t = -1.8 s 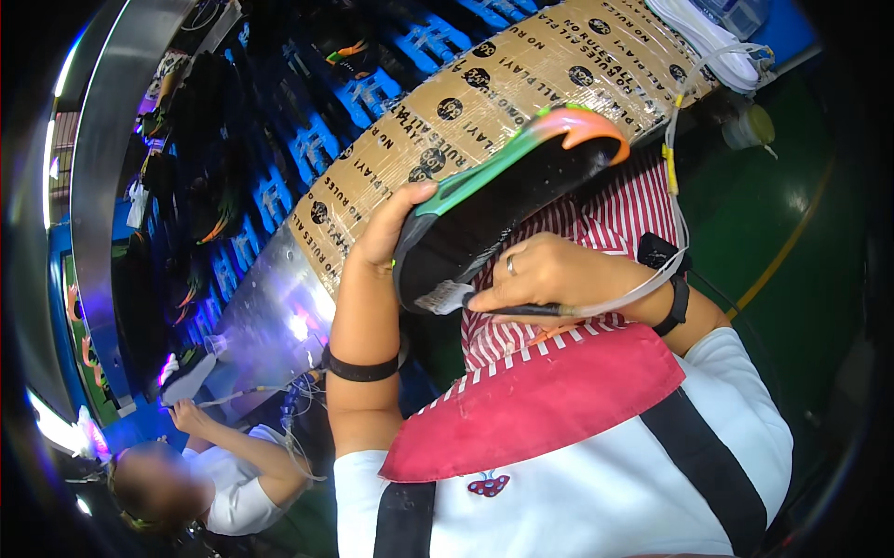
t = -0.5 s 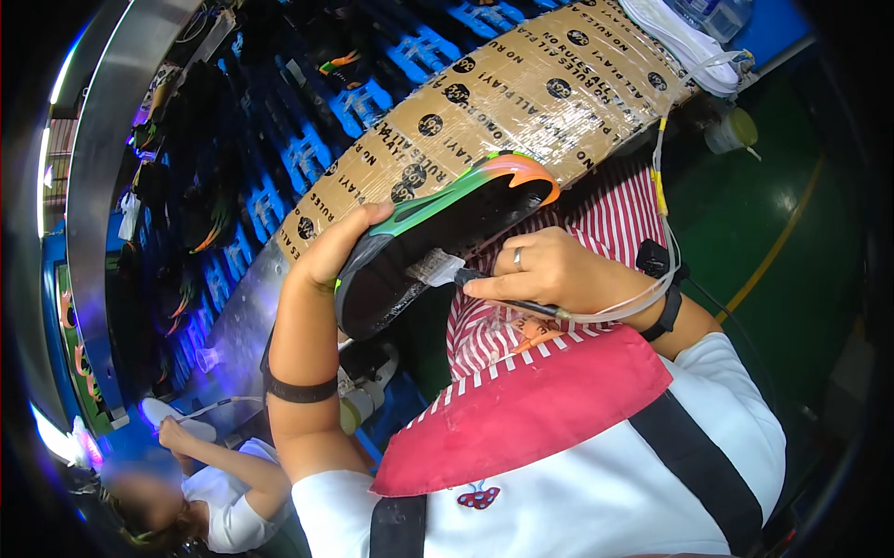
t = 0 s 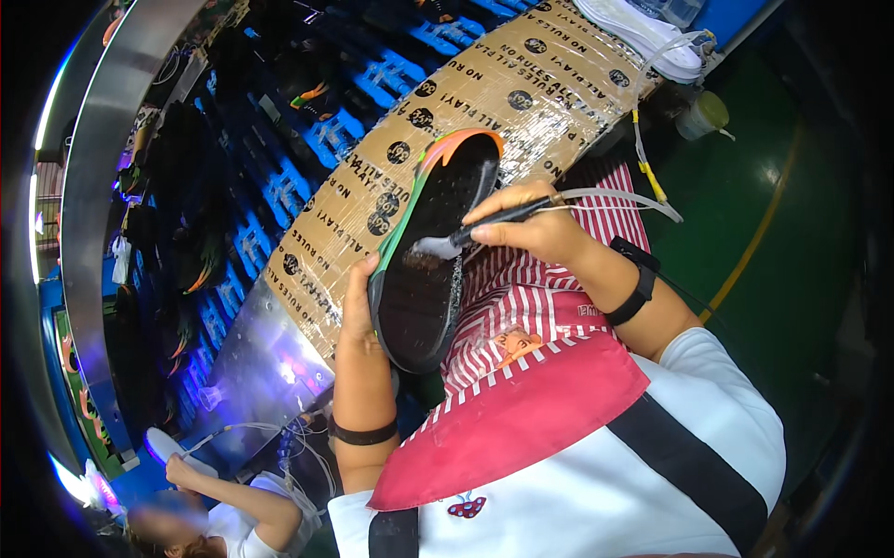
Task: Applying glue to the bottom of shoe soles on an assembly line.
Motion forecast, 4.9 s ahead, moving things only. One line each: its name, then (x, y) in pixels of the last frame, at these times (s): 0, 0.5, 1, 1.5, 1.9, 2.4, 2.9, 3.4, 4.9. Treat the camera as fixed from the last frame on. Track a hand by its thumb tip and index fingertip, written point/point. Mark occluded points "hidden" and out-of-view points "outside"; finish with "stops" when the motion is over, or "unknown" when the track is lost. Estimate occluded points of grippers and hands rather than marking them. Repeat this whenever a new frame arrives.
glue brush with feed tube: (489, 225) (465, 263) (529, 130) (527, 118) (521, 120) (527, 120) (530, 117) (532, 123) (521, 134)
black sole with orange-green rim: (434, 248) (408, 233) (354, 234) (199, 272) (53, 226) (63, 211) (64, 192) stops
left hand: (376, 253)/(417, 240) (355, 256)/(398, 233) (292, 330)/(288, 286) (138, 444)/(109, 389) (42, 279)/(41, 307) (58, 254)/(58, 283) (57, 267)/(58, 279) (65, 284)/(66, 285) (62, 295)/(64, 291)
right hand: (480, 239)/(471, 225) (462, 275)/(451, 256) (518, 138)/(515, 123) (522, 119)/(517, 109) (524, 121)/(519, 111) (527, 122)/(521, 111) (530, 119)/(525, 109) (531, 124)/(527, 115) (515, 140)/(512, 126)

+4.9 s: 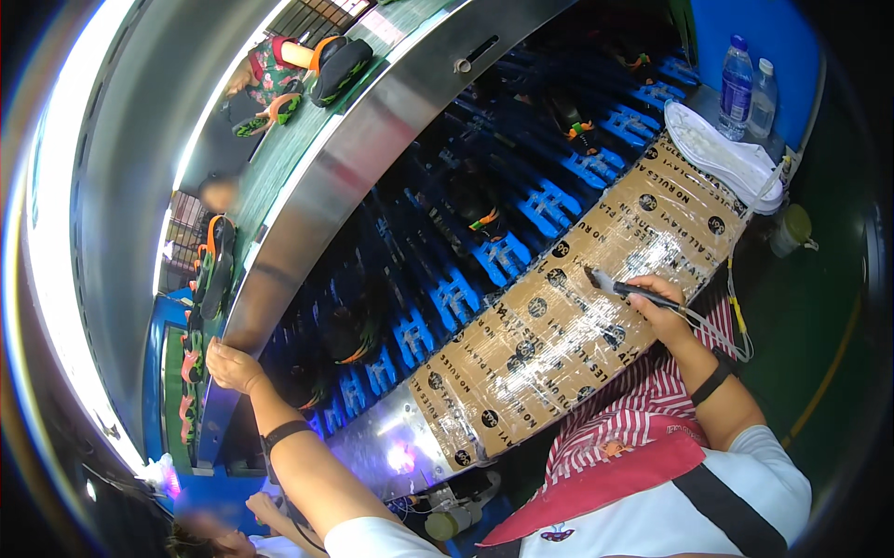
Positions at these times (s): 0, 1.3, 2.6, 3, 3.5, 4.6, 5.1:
glue brush with feed tube: (636, 292) (635, 291) (647, 276) stops
right hand: (630, 297)/(629, 284) (632, 298)/(630, 286) (653, 274)/(643, 268) stops

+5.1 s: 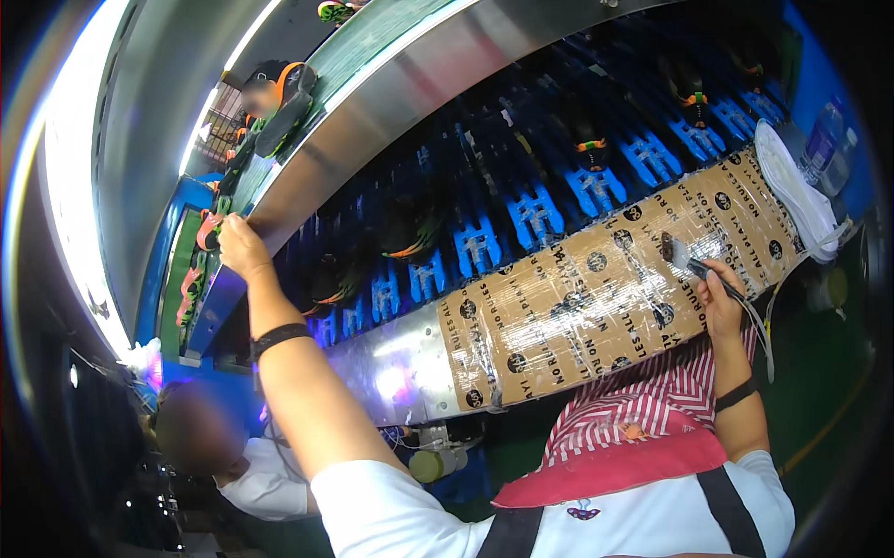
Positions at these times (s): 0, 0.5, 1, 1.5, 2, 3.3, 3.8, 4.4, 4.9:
glue brush with feed tube: (704, 272) (709, 264) (709, 265) (705, 266) (699, 309) (632, 351) (601, 406) (606, 385) (583, 412)
black sole with orange-green rim: (211, 230) (215, 221) (213, 214) (252, 276) (545, 332) (585, 341) (581, 334) (568, 330) (550, 320)
left hand: (232, 219)/(230, 217) (219, 222)/(187, 228) (210, 231)/(203, 241) (286, 337)/(269, 331) (517, 407)/(516, 388) (566, 365)/(602, 352) (557, 364)/(595, 352) (546, 363)/(582, 350) (532, 363)/(578, 337)
right hand: (709, 272)/(705, 262) (716, 268)/(713, 259) (715, 267)/(712, 259) (710, 267)/(704, 255) (707, 310)/(703, 298) (628, 361)/(632, 344) (597, 412)/(602, 395) (604, 400)/(605, 383) (585, 420)/(586, 407)

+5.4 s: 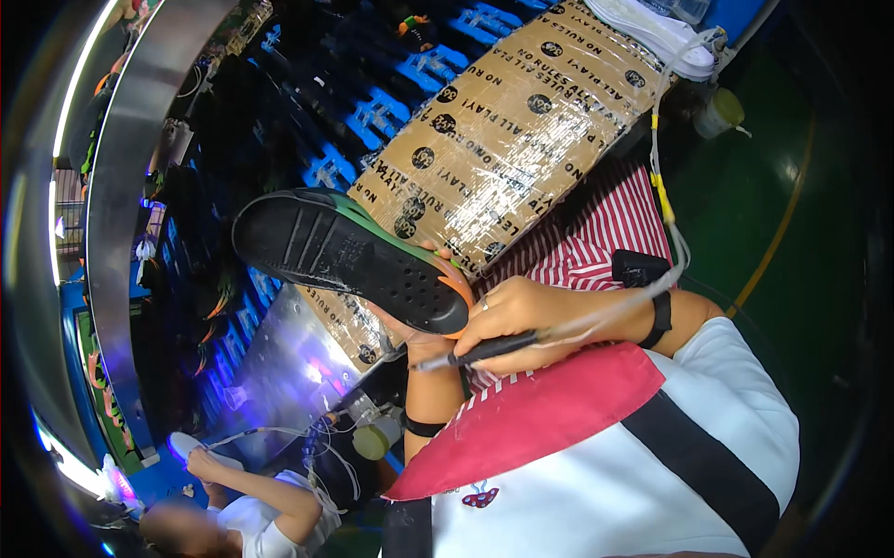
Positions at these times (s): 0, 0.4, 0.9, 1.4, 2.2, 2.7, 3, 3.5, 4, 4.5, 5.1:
glue brush with feed tube: (482, 350) (482, 340) (487, 338) (494, 331) (495, 323) (501, 272) (507, 246) (491, 236) (463, 226) (455, 243) (455, 289)
black sole with orange-green rim: (352, 258) (332, 257) (328, 247) (419, 212) (481, 238) (329, 202) (376, 273) (436, 278) (460, 257) (451, 254) (409, 233)
left hand: (361, 295)/(395, 240) (339, 311)/(386, 239) (334, 313)/(400, 237) (379, 268)/(409, 247) (427, 253)/(450, 254) (345, 262)/(361, 229) (340, 301)/(361, 264) (396, 317)/(450, 273) (424, 295)/(460, 261) (429, 283)/(462, 249) (414, 270)/(441, 231)
right hand: (484, 363)/(469, 349) (489, 354)/(468, 338) (496, 360)/(471, 346) (507, 350)/(482, 340) (507, 337)/(486, 330) (513, 291)/(497, 268) (516, 258)/(501, 235) (481, 246)/(473, 234) (451, 221)/(454, 203) (447, 244)/(449, 224) (449, 300)/(441, 281)

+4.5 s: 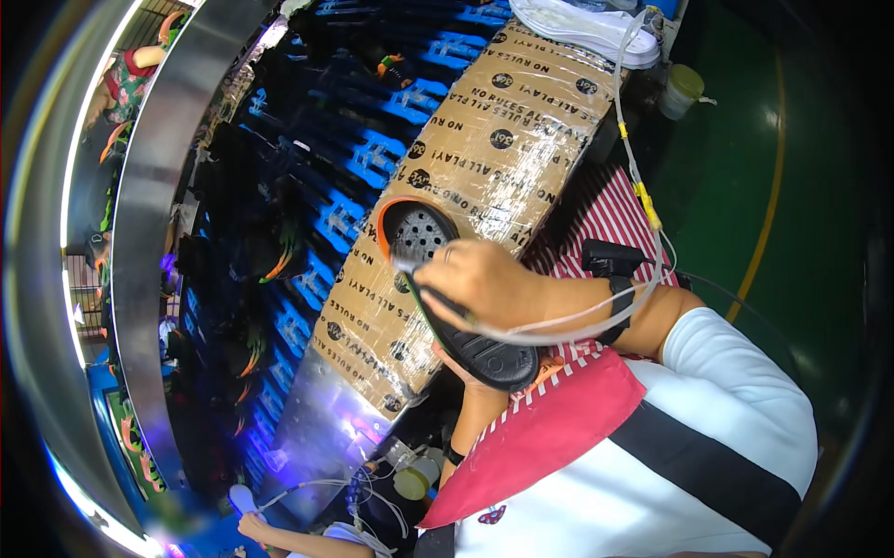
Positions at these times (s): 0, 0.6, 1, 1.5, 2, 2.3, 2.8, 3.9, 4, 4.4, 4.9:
glue brush with feed tube: (440, 296) (447, 336) (456, 344) (477, 384) (477, 359) (485, 360) (493, 374) (498, 357) (495, 353) (489, 301) (497, 242)
black sole with orange-green rim: (450, 300) (407, 289) (377, 298) (348, 311) (354, 286) (412, 263) (469, 286) (446, 316) (445, 316) (461, 301) (451, 303)
left hand: (435, 331)/(459, 293) (418, 321)/(435, 281) (386, 340)/(399, 282) (351, 355)/(368, 289) (336, 360)/(373, 278) (355, 326)/(387, 277) (398, 302)/(431, 285) (390, 302)/(415, 301) (387, 304)/(413, 302) (408, 310)/(438, 296) (405, 324)/(438, 302)
right hand: (433, 298)/(431, 280) (444, 347)/(433, 331) (457, 365)/(439, 353) (484, 393)/(459, 386) (485, 377)/(465, 370) (498, 376)/(478, 371) (506, 384)/(489, 382) (517, 362)/(492, 361) (516, 365)/(491, 361) (489, 317)/(479, 306) (495, 246)/(491, 240)

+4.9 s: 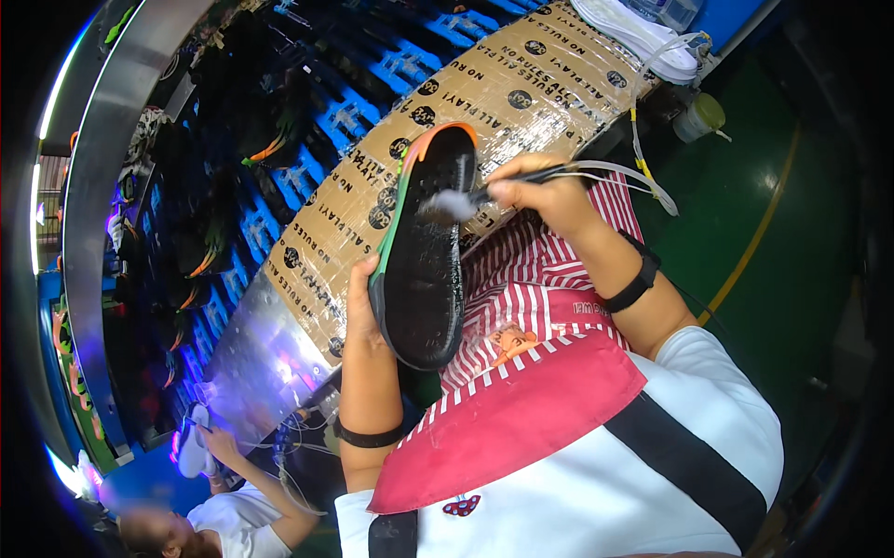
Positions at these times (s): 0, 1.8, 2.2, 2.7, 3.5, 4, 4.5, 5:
glue brush with feed tube: (499, 188) (511, 153) (505, 152) (515, 147) (514, 145) (524, 159) (516, 187) (525, 190)
black sole with orange-green rim: (426, 247) (54, 151) (53, 143) stops
black sole with orange-green rim: hidden (42, 322) (42, 322) (44, 277) hidden (261, 248) (348, 229) (382, 225)
left hand: (375, 256)/(414, 242) (61, 188)/(61, 232) (57, 290)/(41, 329) (69, 298)/(52, 321) (58, 328)/(61, 344) (317, 349)/(303, 340) (339, 289)/(351, 265) (374, 249)/(403, 224)
right hand: (496, 192)/(492, 185) (510, 157)/(505, 146) (517, 153)/(511, 146) (523, 152)/(518, 141) (520, 150)/(513, 139) (533, 159)/(521, 150) (525, 193)/(513, 179) (529, 196)/(520, 181)

